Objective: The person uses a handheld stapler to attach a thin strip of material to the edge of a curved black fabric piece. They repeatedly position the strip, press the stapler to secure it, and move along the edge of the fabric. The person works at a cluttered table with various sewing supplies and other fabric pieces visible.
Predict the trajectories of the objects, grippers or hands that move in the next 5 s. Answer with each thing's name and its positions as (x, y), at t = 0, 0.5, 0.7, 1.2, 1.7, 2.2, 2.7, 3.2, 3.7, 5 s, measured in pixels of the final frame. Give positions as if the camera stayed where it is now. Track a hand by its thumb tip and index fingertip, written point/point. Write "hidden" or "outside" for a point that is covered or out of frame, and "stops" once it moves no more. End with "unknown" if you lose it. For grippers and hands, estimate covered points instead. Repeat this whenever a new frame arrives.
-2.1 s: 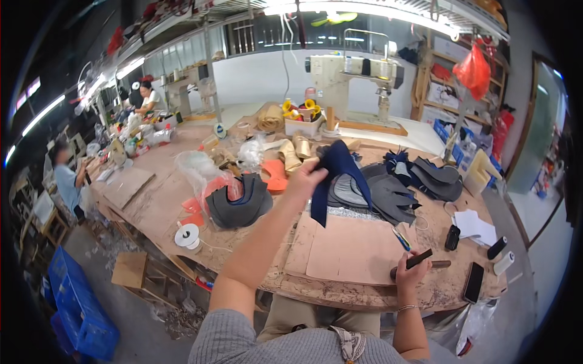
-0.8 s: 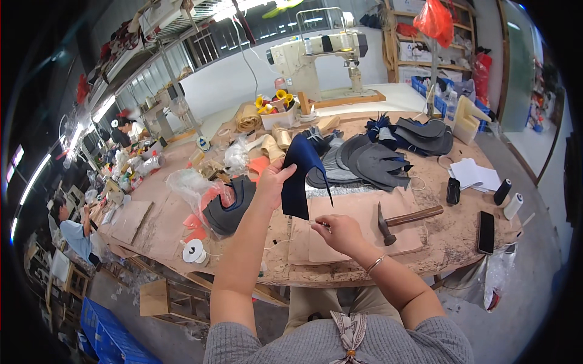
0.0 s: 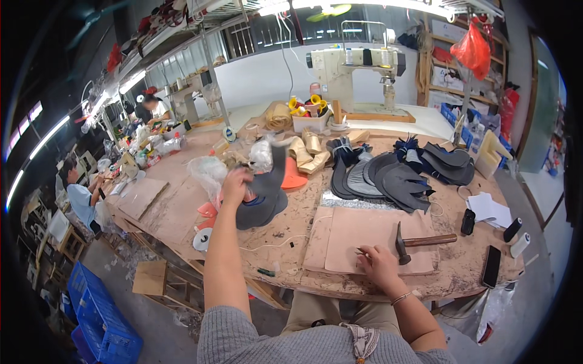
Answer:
curved navy and gray fabric piece: (267, 182) (258, 206) stops
curved navy and gray fabric piece: (395, 184) (395, 184) (395, 184) (379, 169) (349, 220) (337, 235) (331, 239) (331, 239) (331, 239) (334, 244)
hammer with wooden handle: (419, 242) (419, 242) (419, 242) (419, 242) (419, 242) (419, 242) (432, 252) (431, 237) (416, 228) (424, 233)
thin white tape strip: (269, 246) (269, 246) (269, 246) (269, 246) (266, 247) (294, 252) (311, 249) (309, 249) (302, 248) (304, 248)
small blue and yellow thread snips: (362, 252) (423, 234) (443, 227) stops
left hand: (244, 184)/(250, 177) (327, 237)/(324, 223) (337, 237)/(333, 223) (325, 229)/(324, 224) (326, 221)/(326, 220) (370, 256)/(369, 254) (380, 255)/(377, 254) (376, 259)/(376, 256) (370, 259)/(372, 258) (379, 258)/(381, 253)
right hand: (360, 257)/(363, 249) (430, 220)/(434, 216) (413, 208)/(412, 199) (388, 190)/(384, 181) (363, 246)/(363, 235) (392, 240)/(399, 229) (398, 247)/(423, 226) (403, 236)/(408, 232) (385, 235)/(388, 232) (398, 236)/(403, 236)

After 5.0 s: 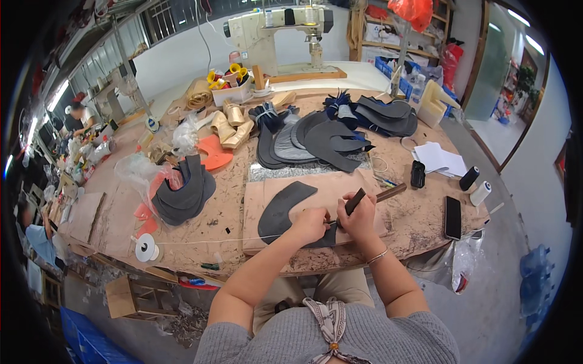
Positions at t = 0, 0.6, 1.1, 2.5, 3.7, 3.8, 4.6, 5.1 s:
curved navy and gray fabric piece: (272, 221) (272, 220) (271, 221) (276, 220) (274, 220) (275, 221) (285, 219) (286, 220)
hammer with wooden handle: (366, 201) (379, 198) (369, 189) (331, 208) (327, 197) (330, 195) (350, 186) (346, 199)
thin white tape strip: (232, 239) (236, 240) (234, 240) (222, 240) (221, 243) (221, 244) stops
left hand: (326, 226)/(327, 221) (324, 229)/(329, 226) (322, 229)/(330, 226) (318, 230)/(321, 227) (310, 230)/(309, 228) (310, 230)/(309, 229) (319, 225)/(319, 224) (313, 228)/(315, 227)
right hand: (340, 201)/(346, 200) (346, 203)/(352, 202) (340, 199)/(344, 200) (333, 200)/(336, 201) (318, 203)/(320, 202) (319, 201)/(322, 200) (328, 194)/(332, 194) (323, 200)/(326, 198)

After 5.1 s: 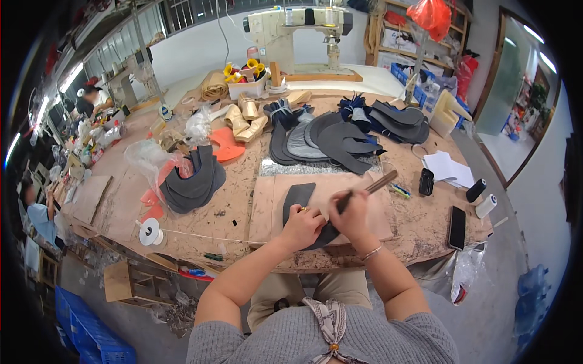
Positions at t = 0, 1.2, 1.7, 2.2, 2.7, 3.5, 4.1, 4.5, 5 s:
curved navy and gray fabric piece: (293, 217) (330, 239) (316, 235) (322, 239) (324, 240) (337, 240) (341, 236) (338, 238) (340, 230)
hammer with wooden handle: (361, 195) (369, 197) (368, 197) (368, 197) (369, 191) (375, 198) (374, 193) (363, 195) (372, 189)
thin white tape strip: (228, 239) (231, 245) (214, 244) (236, 228) (233, 231) (236, 239) (236, 243) (231, 240) (230, 242)
left hand: (320, 226)/(322, 225) (326, 232)/(327, 227) (261, 232)/(261, 229) (318, 218)/(319, 212) (319, 227)/(325, 226) (325, 225)/(329, 225) stops
right hand: (333, 199)/(336, 198) (341, 199)/(346, 197) (339, 199)/(346, 196) (340, 200)/(346, 195) (342, 194)/(347, 191) (342, 199)/(346, 198) (343, 197)/(348, 196) (338, 199)/(342, 198) (341, 194)/(345, 194)

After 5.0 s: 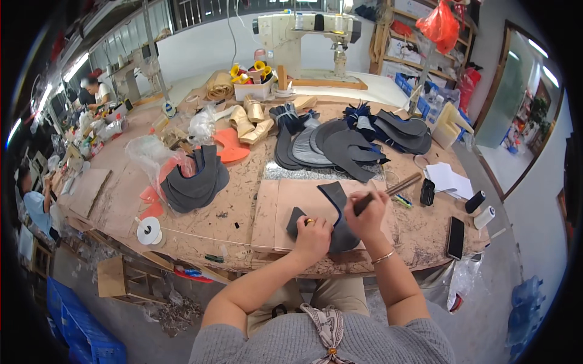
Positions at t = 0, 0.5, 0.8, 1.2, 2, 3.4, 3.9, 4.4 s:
curved navy and gray fabric piece: (343, 237) (339, 238) (339, 237) (340, 237) (342, 237) (354, 231) (344, 237) (344, 238)
thin white tape strip: (232, 243) (242, 246) (232, 250) (233, 222) (235, 225) (240, 242) stops
left hand: (330, 229)/(330, 230) (302, 251)/(302, 247) (289, 235)/(286, 234) (309, 223)/(308, 217) (327, 232)/(328, 231) (336, 233)/(339, 231) (298, 245)/(295, 239) (302, 239)/(299, 237)

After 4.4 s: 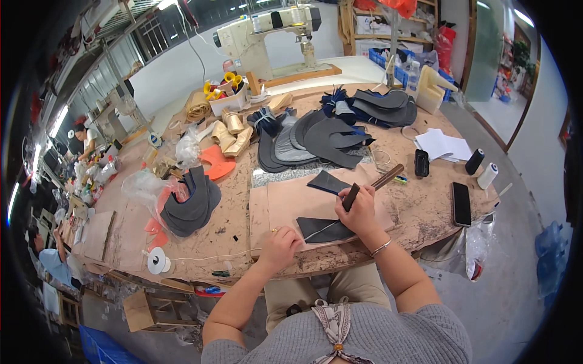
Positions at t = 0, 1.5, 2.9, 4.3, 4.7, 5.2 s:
curved navy and gray fabric piece: (340, 229) (338, 228) (353, 214) (362, 213) stops
hammer with wooden handle: (364, 192) (358, 190) (376, 180) (364, 188) stops
thin white tape strip: (237, 255) (240, 238) (240, 243) stops
left hand: (299, 239)/(296, 237) (325, 225)/(328, 222) (333, 225)/(334, 223) (327, 223)/(328, 221) (326, 222)/(325, 218) (303, 228)/(301, 221)
right hand: (338, 199)/(342, 197) (333, 200)/(337, 199) (350, 192)/(351, 188) (339, 195)/(344, 194) stops

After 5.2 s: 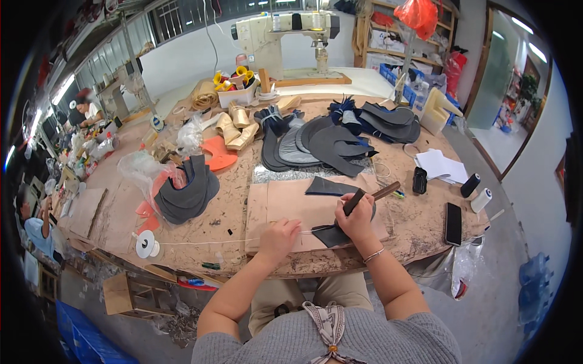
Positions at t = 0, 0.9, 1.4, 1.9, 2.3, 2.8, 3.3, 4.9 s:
curved navy and gray fabric piece: (359, 218) (364, 212) (361, 205) (355, 208) (354, 208) (352, 210) (341, 209) (343, 206)
hammer with wooden handle: (364, 199) (359, 194) (347, 199) (355, 195) (335, 204) (333, 204) (380, 213) (378, 214)
thin white tape strip: (232, 241) (233, 236) (227, 237) (226, 239) (223, 238) (219, 238) (225, 236) (227, 237)
left hand: (299, 229)/(298, 222) (318, 230)/(320, 228) (313, 232)/(316, 230) (304, 239)/(309, 233) (297, 240)/(304, 233) (291, 236)/(295, 232) (292, 238)/(292, 233) (326, 237)/(320, 224)
right hand: (338, 203)/(344, 201) (333, 201)/(337, 199) (327, 206)/(330, 205) (326, 205)/(328, 204) (310, 212)/(313, 211) (308, 210)/(311, 208) (351, 191)/(357, 193) (352, 213)/(355, 203)

